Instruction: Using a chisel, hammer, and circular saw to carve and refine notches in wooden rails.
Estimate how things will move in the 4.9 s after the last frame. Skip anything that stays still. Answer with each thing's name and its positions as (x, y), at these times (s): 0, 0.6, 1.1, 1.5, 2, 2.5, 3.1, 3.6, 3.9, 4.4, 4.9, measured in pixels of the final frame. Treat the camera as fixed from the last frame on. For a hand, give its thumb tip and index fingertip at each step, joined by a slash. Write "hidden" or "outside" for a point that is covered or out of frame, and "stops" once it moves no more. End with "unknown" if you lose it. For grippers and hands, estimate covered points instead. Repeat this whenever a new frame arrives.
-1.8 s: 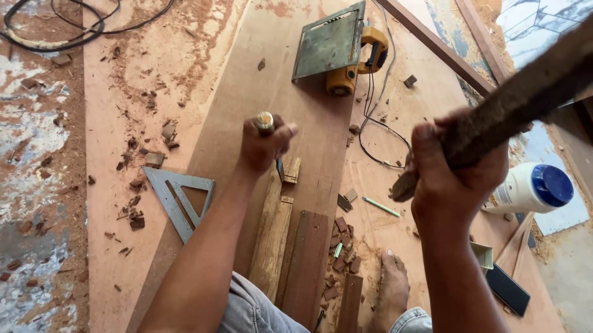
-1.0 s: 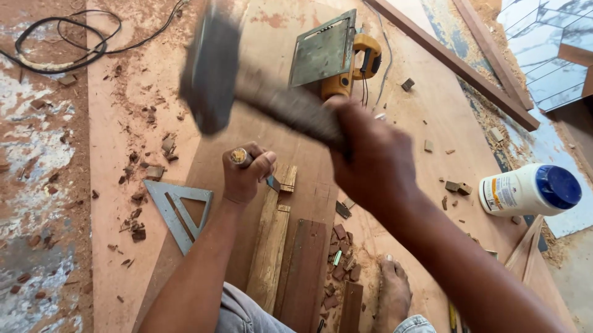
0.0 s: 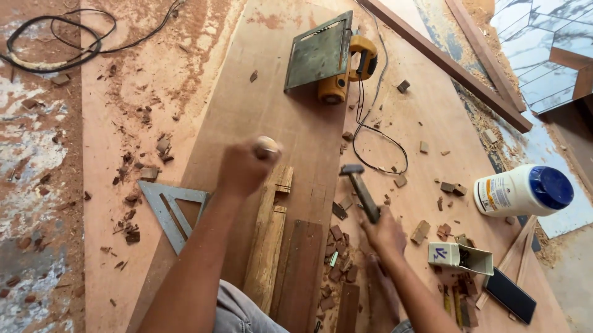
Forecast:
steel hammer with dark wooden handle: (363, 196) (350, 193) (344, 193) (344, 197) (345, 193) (344, 197) (401, 45) (447, 25) (394, 107) (409, 121) (432, 137)
chisel with metal-ringed handle: (265, 153) (217, 197) (179, 184) (189, 213) (216, 164) (239, 122) (224, 145) (211, 164) (219, 164) (231, 162) (238, 153)
light notched wooden rail: (268, 239) (259, 224) (217, 220) (238, 242) (214, 224) (229, 239) stops
left hand: (273, 142)/(262, 152) (273, 182)/(248, 160) (212, 179)/(206, 177) (248, 178)/(229, 168) (226, 181)/(218, 179) (255, 136)/(235, 109) (246, 145)/(232, 141) (239, 157)/(227, 171) (247, 157)/(230, 173) (256, 157)/(238, 171) (261, 146)/(244, 163)
right hand: (359, 220)/(373, 213) (337, 228)/(348, 211) (347, 233)/(357, 204) (343, 232)/(355, 204) (345, 231)/(356, 204) (347, 227)/(359, 204) (352, 123)/(376, 88) (368, 89)/(413, 30) (341, 153)/(350, 129) (350, 163)/(360, 137) (381, 135)/(405, 111)

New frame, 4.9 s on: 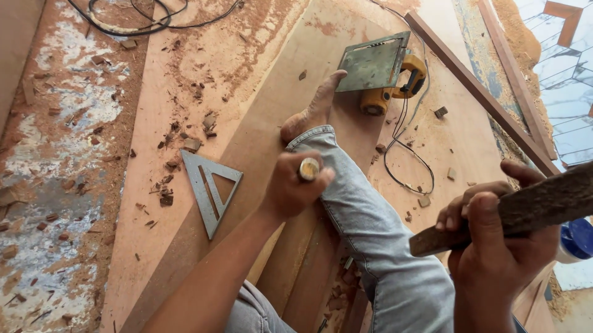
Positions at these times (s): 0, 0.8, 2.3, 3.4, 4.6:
steel hammer with dark wooden handle: (542, 205) (375, 187) (413, 169) (445, 147) (520, 177)
chisel with metal-ringed handle: (308, 171) hidden (298, 178) (311, 168) (297, 172)
left hand: (332, 169)/(311, 182) (339, 175)/(325, 179) (319, 178)/(300, 190) (327, 168)/(309, 177) (319, 173)/(301, 186)
right hand: (485, 192)/(507, 171) (415, 202)/(408, 175) (415, 204)/(437, 166) (430, 190)/(458, 160) (465, 186)/(491, 173)

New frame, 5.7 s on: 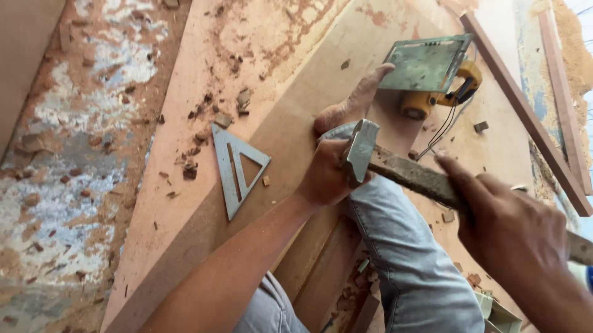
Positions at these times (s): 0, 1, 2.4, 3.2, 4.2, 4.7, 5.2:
steel hammer with dark wooden handle: (417, 178) (410, 205) (409, 192) (463, 169) (464, 199) (562, 245) (514, 185)
chisel with metal-ringed handle: hidden hidden hidden (352, 170) (359, 188) (353, 171) (347, 171)
left hand: (377, 167)/(363, 169) (377, 174)/(370, 172) (373, 176)/(359, 170) (371, 174)/(358, 171) (374, 188)/(354, 190) (375, 174)/(353, 177) (367, 185)/(345, 183)
right hand: (471, 197)/(473, 182) (460, 213)/(442, 179) (444, 206)/(438, 171) (453, 201)/(459, 177) (454, 223)/(485, 197) (514, 220)/(542, 212) (457, 217)/(487, 200)

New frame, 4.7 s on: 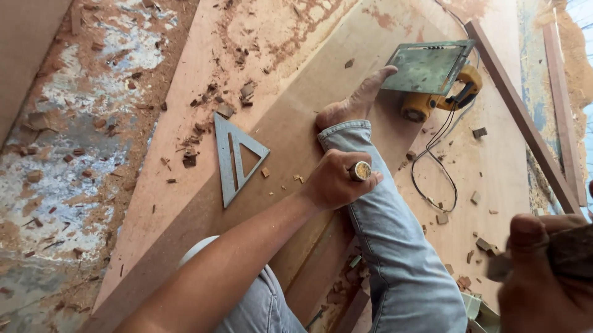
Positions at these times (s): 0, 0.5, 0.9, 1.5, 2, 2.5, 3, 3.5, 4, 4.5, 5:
steel hammer with dark wooden handle: (561, 254) (516, 195) (562, 249) (575, 300) (544, 281) (547, 206) (545, 285) (451, 211) (462, 206) (409, 219) (508, 207)
chisel with metal-ringed handle: (358, 172) (352, 171) (348, 180) (350, 181) (349, 176) (352, 189) (351, 189) (352, 187) (354, 184) (341, 199) (351, 194)
left hand: (379, 176)/(356, 178) (371, 186)/(349, 184) (375, 181)/(342, 186) (376, 183)/(347, 192) (373, 179)/(345, 186) (375, 191)/(351, 192) (374, 192)/(341, 196) (374, 193)/(349, 192) (374, 187)/(353, 187) (364, 207)/(361, 200) (376, 207)/(351, 202)
right hand: (515, 228)/(542, 222) (457, 223)/(488, 207) (480, 259)/(487, 272) (525, 267)/(526, 287) (589, 258)/(588, 279) (478, 226)/(502, 202) (486, 228)/(503, 223) (466, 228)/(488, 189) (450, 223)/(461, 204) (449, 233)/(440, 198) (450, 229)/(477, 205)

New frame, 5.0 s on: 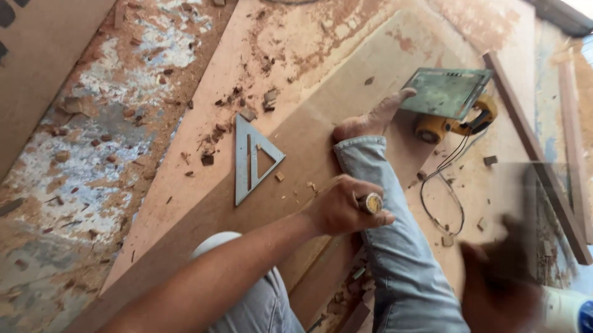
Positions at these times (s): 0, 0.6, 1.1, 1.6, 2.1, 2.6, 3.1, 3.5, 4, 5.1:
steel hammer with dark wooden handle: (524, 231) (443, 236) (422, 237) (492, 250) (514, 266) (504, 259) (554, 279) (530, 224) (558, 251) (530, 219)
chisel with metal-ringed handle: (368, 203) (364, 206) (364, 233) (357, 199) (356, 201) (359, 198) (364, 205) (360, 201) (359, 196) (354, 197)
left hand: (391, 219)/(367, 211) (382, 222)/(359, 211) (370, 255)/(357, 241) (391, 205)/(355, 213) (388, 209)/(356, 212) (390, 204)/(358, 210) (391, 215)/(357, 215) (382, 211)/(358, 211) (385, 207)/(356, 204) (374, 216)/(357, 210)
right hand: (463, 247)/(493, 227) (452, 258)/(463, 221) (440, 263)/(446, 225) (463, 270)/(482, 267) (476, 283)/(496, 272) (468, 273)/(490, 271) (506, 245)/(527, 250) (472, 241)/(493, 232) (495, 244)/(508, 265) (477, 239)/(507, 213)

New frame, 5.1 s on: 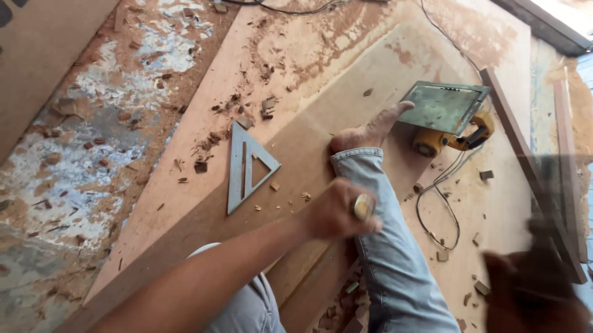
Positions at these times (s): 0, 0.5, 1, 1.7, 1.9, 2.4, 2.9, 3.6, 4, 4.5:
steel hammer with dark wooden handle: (547, 240) (474, 251) (458, 241) (440, 249) (464, 247) (400, 243) (445, 263) (411, 277) (434, 284) (434, 282)
chisel with metal-ringed handle: (360, 207) (361, 214) (361, 214) (355, 215) (351, 219) (325, 194) (302, 173) (226, 217) (274, 213) (193, 183)
light notched wooden rail: (293, 262) (293, 262) (293, 262) (293, 262) (293, 262) (293, 262) (293, 262) (298, 253) (290, 240) (270, 192)
left hand: (381, 228)/(364, 220) (380, 232)/(353, 224) (380, 232)/(355, 225) (371, 235)/(348, 226) (367, 238)/(345, 229) (363, 245)/(356, 234) (325, 148)/(310, 163) (281, 243)/(262, 230) (275, 233)/(263, 216) (263, 185)/(260, 186)
right hand: (488, 257)/(522, 232) (453, 244)/(458, 221) (472, 252)/(489, 234) (443, 252)/(443, 241) (466, 251)/(489, 222) (436, 250)/(426, 220) (400, 302)/(414, 273) (389, 297)/(382, 267) (411, 303)/(402, 272) (408, 304)/(399, 272)

